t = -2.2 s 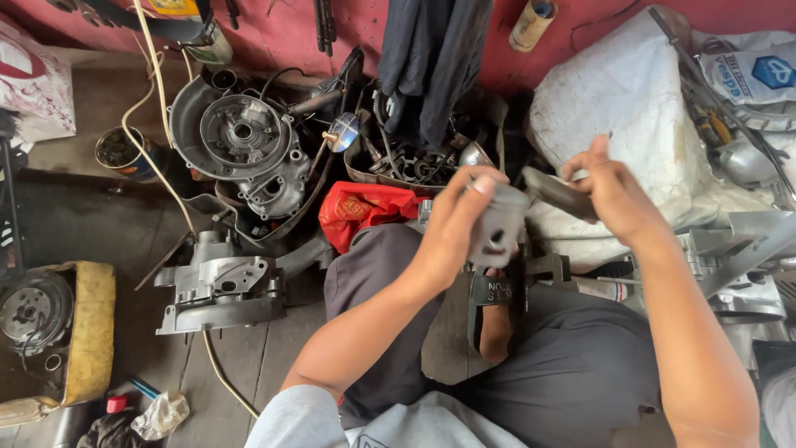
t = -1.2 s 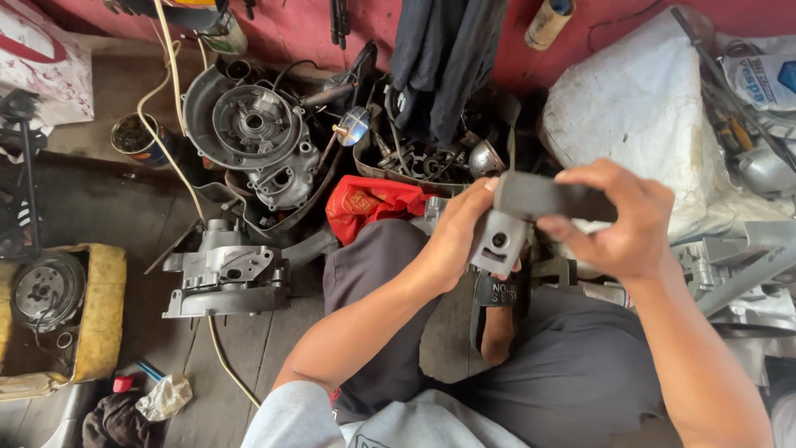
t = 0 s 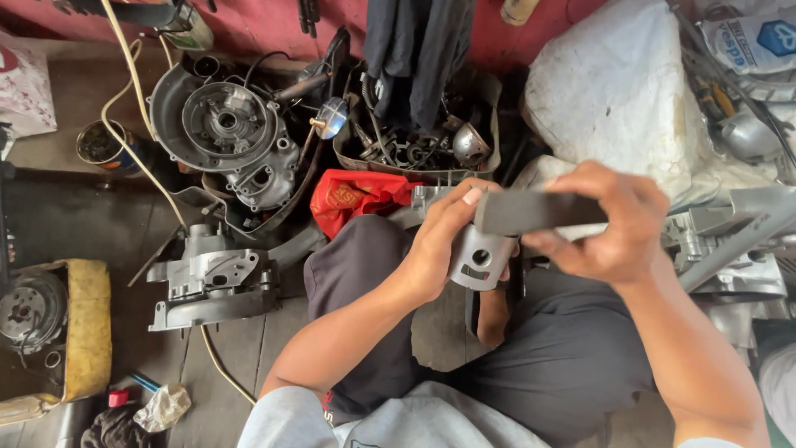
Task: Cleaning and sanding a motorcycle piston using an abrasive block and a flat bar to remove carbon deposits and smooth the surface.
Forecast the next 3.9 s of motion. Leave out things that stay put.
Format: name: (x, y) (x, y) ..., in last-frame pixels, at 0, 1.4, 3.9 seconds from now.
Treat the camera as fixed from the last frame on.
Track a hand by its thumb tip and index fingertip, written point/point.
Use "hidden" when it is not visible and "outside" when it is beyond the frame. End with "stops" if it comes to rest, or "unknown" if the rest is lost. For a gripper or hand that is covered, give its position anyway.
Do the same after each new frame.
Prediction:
silver motorcycle piston: (481, 253) (483, 232) (476, 290)
flat dark gray abrasive block: (560, 210) (544, 242) (528, 278)
dark navy cloth: (417, 56) (417, 56) (359, 79)
left hand: (480, 191)/(508, 206) (472, 190)/(500, 204) (363, 48)/(367, 38)
right hand: (525, 247)/(548, 192) (503, 281)/(530, 217) (466, 329)/(484, 250)

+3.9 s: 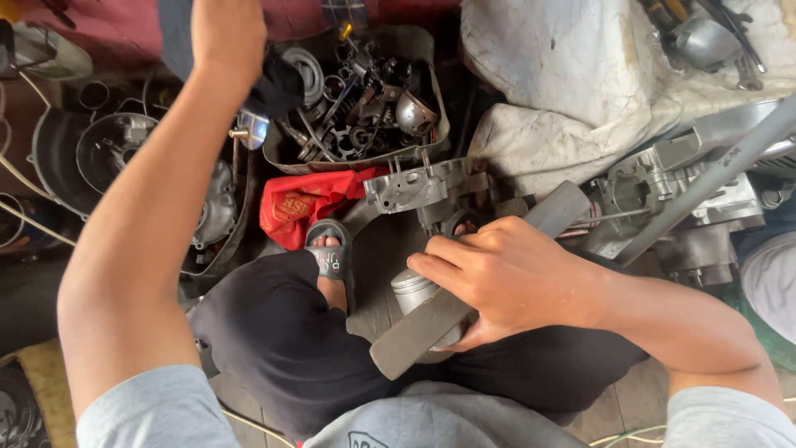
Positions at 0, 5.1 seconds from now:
silver motorcycle piston: (425, 309) (404, 310)
flat dark gray abrasive block: (479, 281) (430, 327)
left hand: (242, 33)/(245, 18) (411, 304)/(425, 287)

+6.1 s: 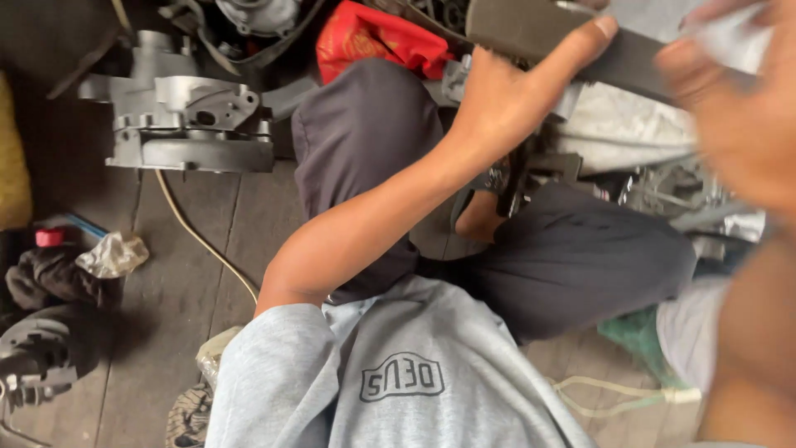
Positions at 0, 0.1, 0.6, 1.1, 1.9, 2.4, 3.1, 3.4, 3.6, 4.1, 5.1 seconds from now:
silver motorcycle piston: (562, 87) (580, 80) (686, 36) (640, 130) (597, 152) (602, 149) (603, 144) (601, 136) (611, 131) (610, 129) (601, 141)
flat dark gray abrasive block: (603, 52) (590, 49) (716, 26) (683, 91) (669, 143) (659, 131) (649, 151) (663, 140) (655, 166) (663, 161) (623, 182)
left hand: (601, 28)/(584, 23) (613, 31)/(600, 12) (738, 107)/outside (656, 182)/(673, 88) (620, 77)/(624, 105) (629, 78)/(627, 104) (614, 189)/(630, 79) (615, 185)/(632, 80) (627, 180)/(638, 79) (619, 178)/(631, 79) (620, 191)/(622, 98)
right hand: (649, 55)/outside (629, 59)/outside (739, 67)/(723, 46) (699, 125)/(683, 123) (658, 166)/(650, 149) (664, 148)/(660, 145) (670, 147)/(647, 145) (675, 155)/(652, 150) (667, 168)/(659, 151) (660, 169)/(668, 144) (617, 194)/(636, 187)

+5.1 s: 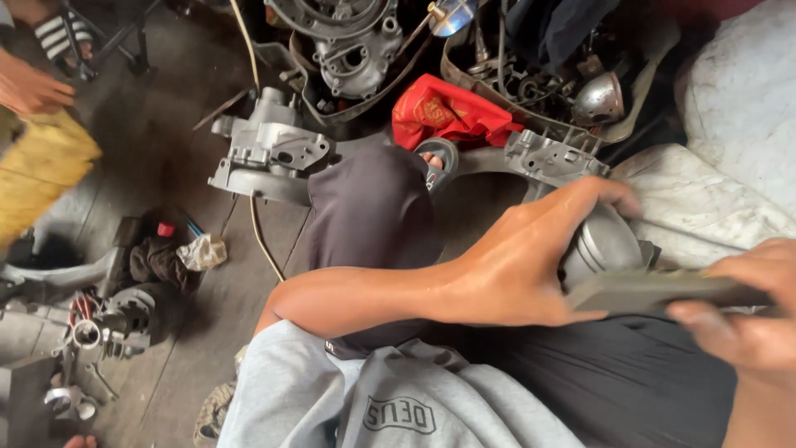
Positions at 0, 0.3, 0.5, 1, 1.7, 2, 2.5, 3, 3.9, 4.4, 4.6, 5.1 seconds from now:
silver motorcycle piston: (601, 249) (578, 246) (570, 257) (552, 245) (599, 266) (627, 266) (644, 260) (634, 270) (619, 269) (618, 270) (628, 261) (641, 249)
flat dark gray abrasive block: (672, 294) (658, 281) (649, 279) (646, 266) (673, 301) (675, 319) (672, 325) (664, 335) (668, 320) (656, 315) (732, 280) (632, 316)
left hand: (615, 307)/(629, 209) (608, 297)/(608, 209) (598, 305)/(594, 217) (569, 306)/(578, 208) (620, 316)/(629, 226) (641, 316)/(663, 225) (657, 309)/(681, 219) (650, 316)/(675, 230) (621, 325)/(654, 236) (625, 326)/(649, 240) (663, 316)/(663, 225) (677, 216)/(666, 214)
right hand: (659, 305)/(691, 303) (668, 295)/(686, 263) (664, 283)/(661, 249) (645, 276)/(670, 234) (691, 305)/(698, 275) (677, 328)/(706, 291) (674, 335)/(707, 292) (667, 348)/(695, 300) (658, 333)/(688, 294) (646, 327)/(669, 279) (741, 291)/(724, 261) (668, 315)/(678, 287)

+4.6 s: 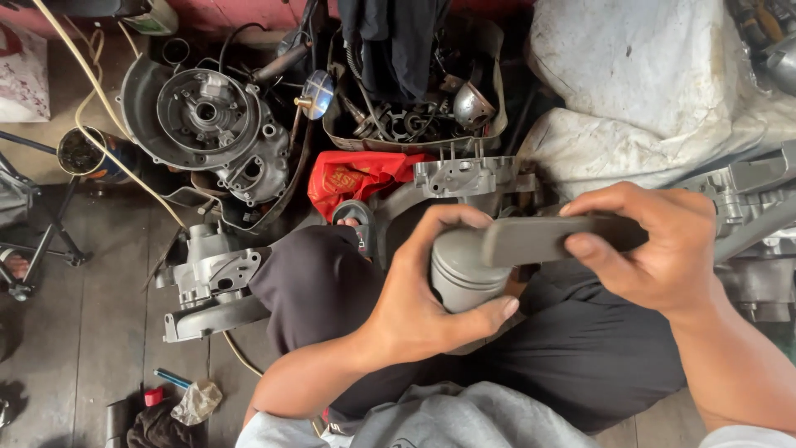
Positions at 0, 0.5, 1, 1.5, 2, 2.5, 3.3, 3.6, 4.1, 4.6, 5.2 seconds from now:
silver motorcycle piston: (470, 270) (478, 255) (466, 270) (437, 282) (406, 301) (412, 312) (476, 282) (468, 295) (470, 322) stops
flat dark gray abrasive block: (572, 238) (514, 305) (525, 272) (520, 243) (512, 245) (496, 235) (536, 241) (522, 291) (534, 322) (533, 333) (541, 278)
left hand: (512, 305)/(484, 228) (480, 222)/(487, 215) (463, 234)/(469, 230) (437, 240)/(447, 237) (400, 266)/(415, 249) (457, 366)/(412, 227) (497, 321)/(484, 205) (492, 334)/(477, 219) (494, 360)/(479, 239) (491, 363)/(475, 238) (494, 362)/(473, 239)
right hand: (573, 247)/(566, 221) (529, 295)/(541, 260) (534, 285)/(545, 251) (524, 262)/(530, 237) (522, 273)/(531, 249) (504, 224)/(546, 252) (545, 249)/(552, 245) (532, 281)/(539, 264) (545, 298)/(545, 275) (548, 307)/(551, 284) (550, 282)/(548, 265)

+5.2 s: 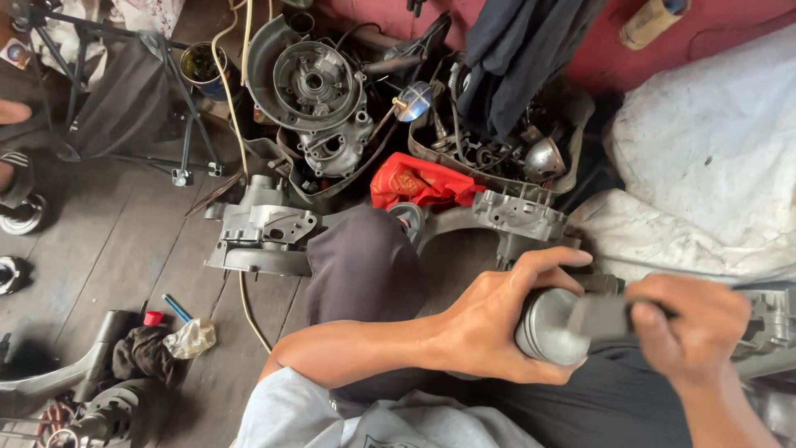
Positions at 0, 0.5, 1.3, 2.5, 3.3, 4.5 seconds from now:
flat dark gray abrasive block: (616, 316) (622, 307) (611, 340) (605, 302) (593, 323) (605, 317)
left hand: (560, 372)/(581, 256) (563, 376)/(588, 259) (567, 382)/(588, 258) (572, 354)/(575, 252) (570, 370)/(582, 258) (562, 364)/(578, 255)
right hand: (634, 319)/(620, 310) (642, 312)/(626, 308) (631, 337)/(621, 322) (621, 310)/(608, 310) (616, 323)/(607, 314) (621, 323)/(611, 317)

